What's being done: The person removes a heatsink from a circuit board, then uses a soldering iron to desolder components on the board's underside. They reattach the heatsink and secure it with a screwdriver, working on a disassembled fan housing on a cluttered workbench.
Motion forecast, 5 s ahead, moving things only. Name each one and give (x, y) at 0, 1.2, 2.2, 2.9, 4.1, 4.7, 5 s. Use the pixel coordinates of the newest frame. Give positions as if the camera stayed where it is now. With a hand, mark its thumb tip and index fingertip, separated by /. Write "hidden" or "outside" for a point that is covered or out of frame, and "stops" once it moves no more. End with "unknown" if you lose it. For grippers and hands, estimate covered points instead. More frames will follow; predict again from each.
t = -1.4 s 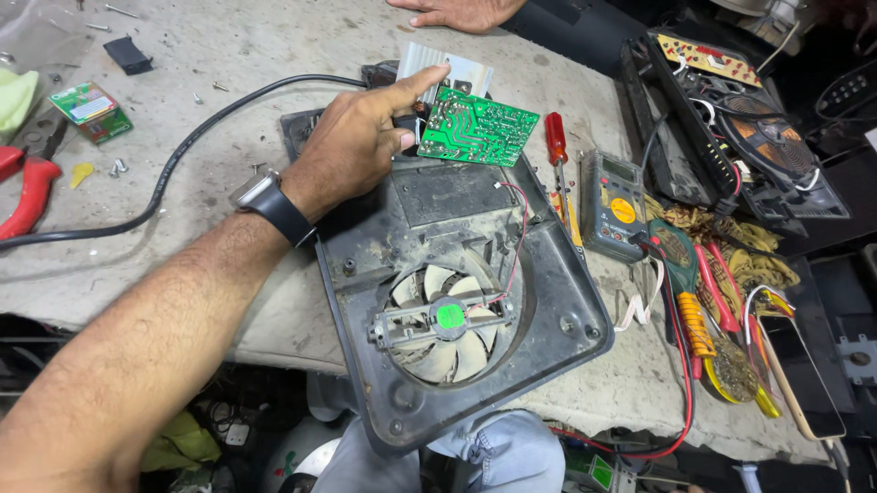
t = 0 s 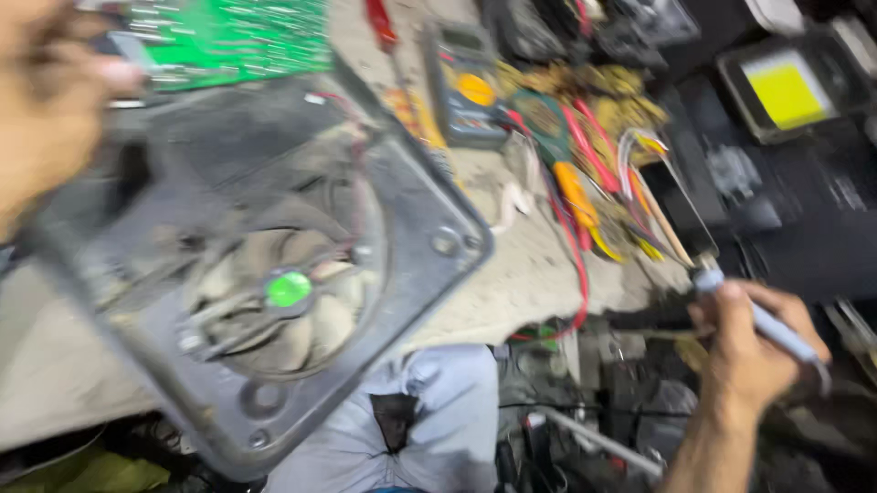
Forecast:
blue-handled soldering iron: (733, 299) (361, 52) (352, 44) (357, 46) (349, 40) (341, 39) (338, 41)
right hand: (731, 283)/(734, 290) (407, 61)/(403, 43) (394, 45)/(392, 35) (400, 33)/(395, 38) (392, 42)/(393, 30) (387, 37)/(386, 31) (381, 40)/(378, 31)

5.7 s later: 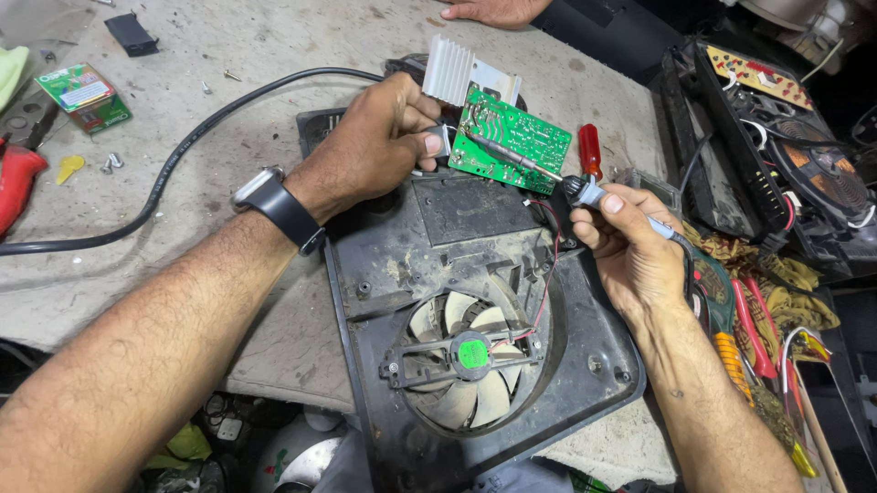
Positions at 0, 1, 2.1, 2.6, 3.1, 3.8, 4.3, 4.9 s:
green circuit board with heatsink: (504, 129) (501, 132) (507, 152) (508, 169) (510, 189) (534, 205) stops
blue-handled soldering iron: (578, 189) (577, 195) outside outside outside hidden hidden hidden
left hand: (439, 138)/(435, 114) (430, 155)/(443, 129) (415, 164)/(439, 139) unknown
right hand: (614, 200)/(607, 191) (617, 207)/(612, 198) outside outside outside (583, 228)/(545, 191) (566, 248)/(561, 247) (568, 242)/(562, 246)

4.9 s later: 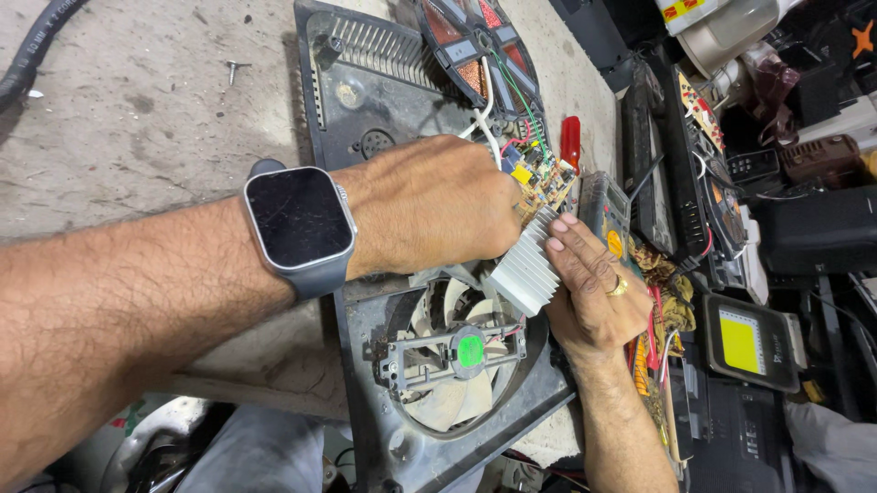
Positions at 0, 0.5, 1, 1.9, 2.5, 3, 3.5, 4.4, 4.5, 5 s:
green circuit board with heatsink: (540, 194) (542, 196) (548, 199) (525, 102) (519, 123) (509, 123) stops
left hand: (475, 228)/(474, 227) (478, 230)/(484, 233) (489, 226)/(494, 218) (486, 96)/(480, 91) (491, 111)/(492, 109) (479, 114)/(483, 115) (495, 107)/(497, 95) (492, 107)/outside (498, 84)/outside (448, 122)/outside
right hand: (554, 239)/(554, 244) (560, 237)/(560, 240) (572, 236)/(565, 232) (524, 96)/outside (518, 113)/(548, 24) (507, 117)/(535, 34) (508, 102)/(552, 22) (500, 114)/(545, 27) (499, 116)/(547, 29) (493, 116)/(542, 35)

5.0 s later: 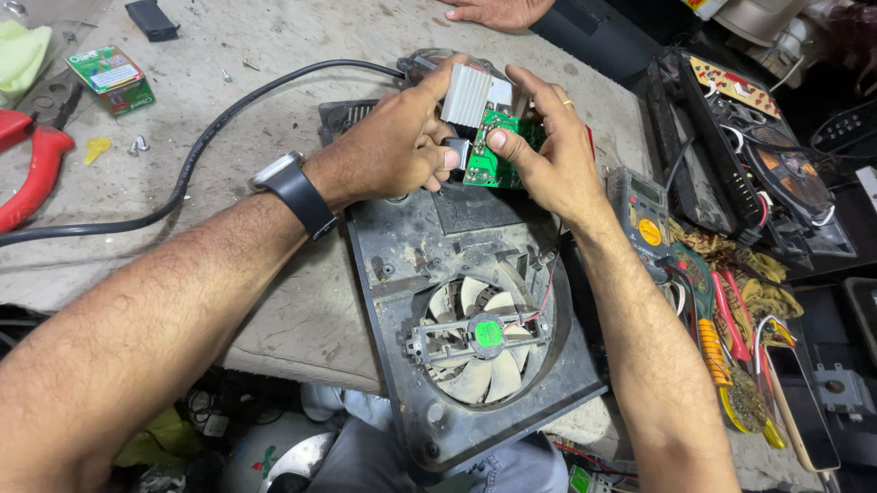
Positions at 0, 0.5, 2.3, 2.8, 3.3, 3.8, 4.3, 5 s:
green circuit board with heatsink: (496, 140) (493, 136) hidden hidden (555, 187) (508, 150) stops
red-handled pliers: (730, 307) (730, 307) (730, 307) (730, 307) (730, 307) (720, 309) (771, 375) (780, 321)
right hand: (484, 141)/(510, 70) (459, 210)/(490, 80) (856, 389)/(853, 416) outside (769, 352)/(768, 336) (701, 304)/(720, 262) (731, 351)/(765, 332) (800, 327)/(824, 319)

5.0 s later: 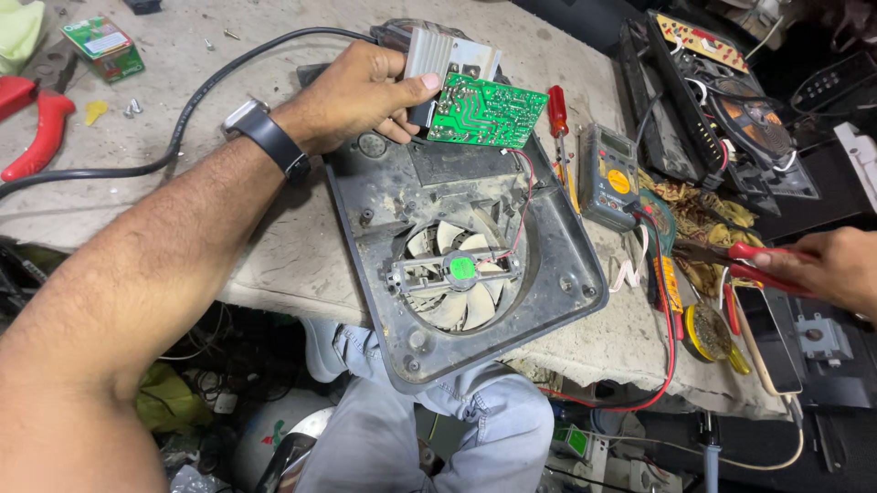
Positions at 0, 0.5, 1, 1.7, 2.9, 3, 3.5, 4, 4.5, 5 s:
red-handled pliers: (747, 260) (714, 221) (658, 155) (546, 161) (526, 126) (525, 113) (522, 109) (533, 163) (510, 157) (514, 157)
left hand: (437, 80)/(433, 101) (443, 66)/(440, 86) (448, 71)/(449, 88) (453, 97)/(434, 112) (442, 106)/(436, 69) (442, 102)/(434, 59) (434, 97)/(419, 73) (437, 85)/(421, 78) (436, 85)/(417, 78) (440, 105)/(420, 76)

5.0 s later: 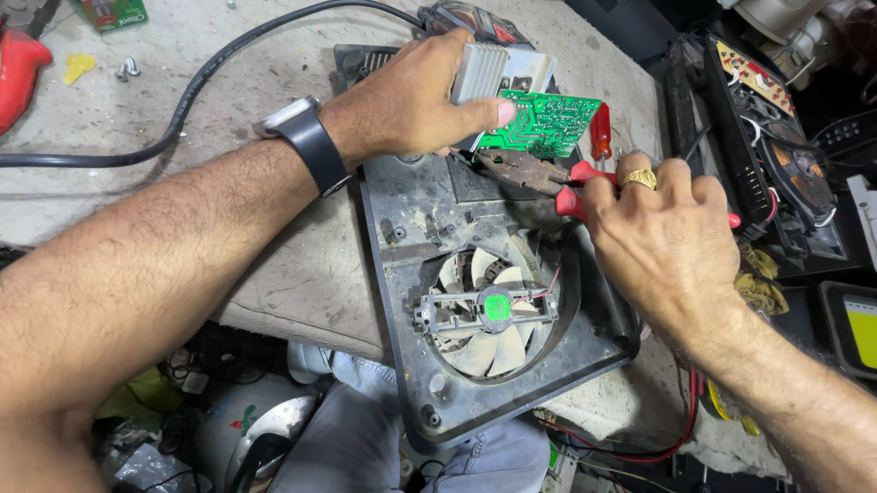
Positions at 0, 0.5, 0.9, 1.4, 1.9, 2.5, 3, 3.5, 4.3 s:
red-handled pliers: (569, 186) (563, 185) (564, 177) (563, 179) (563, 182) (580, 162) (578, 169) (569, 182) (585, 152)
left hand: (496, 114)/(474, 74) (480, 133)/(468, 42) (480, 131)/(466, 45) (490, 122)/(488, 56) (496, 108)/(483, 75) (492, 114)/(479, 71) (492, 115)/(474, 64) (489, 117)/(474, 74) (493, 120)/(476, 84)
right hand: (609, 214)/(616, 203) (570, 218)/(591, 195) (563, 212)/(593, 203) (562, 212)/(596, 199) (559, 215)/(602, 215) (611, 200)/(620, 175) (610, 204)/(615, 176) (587, 211)/(606, 198) (602, 183)/(633, 159)

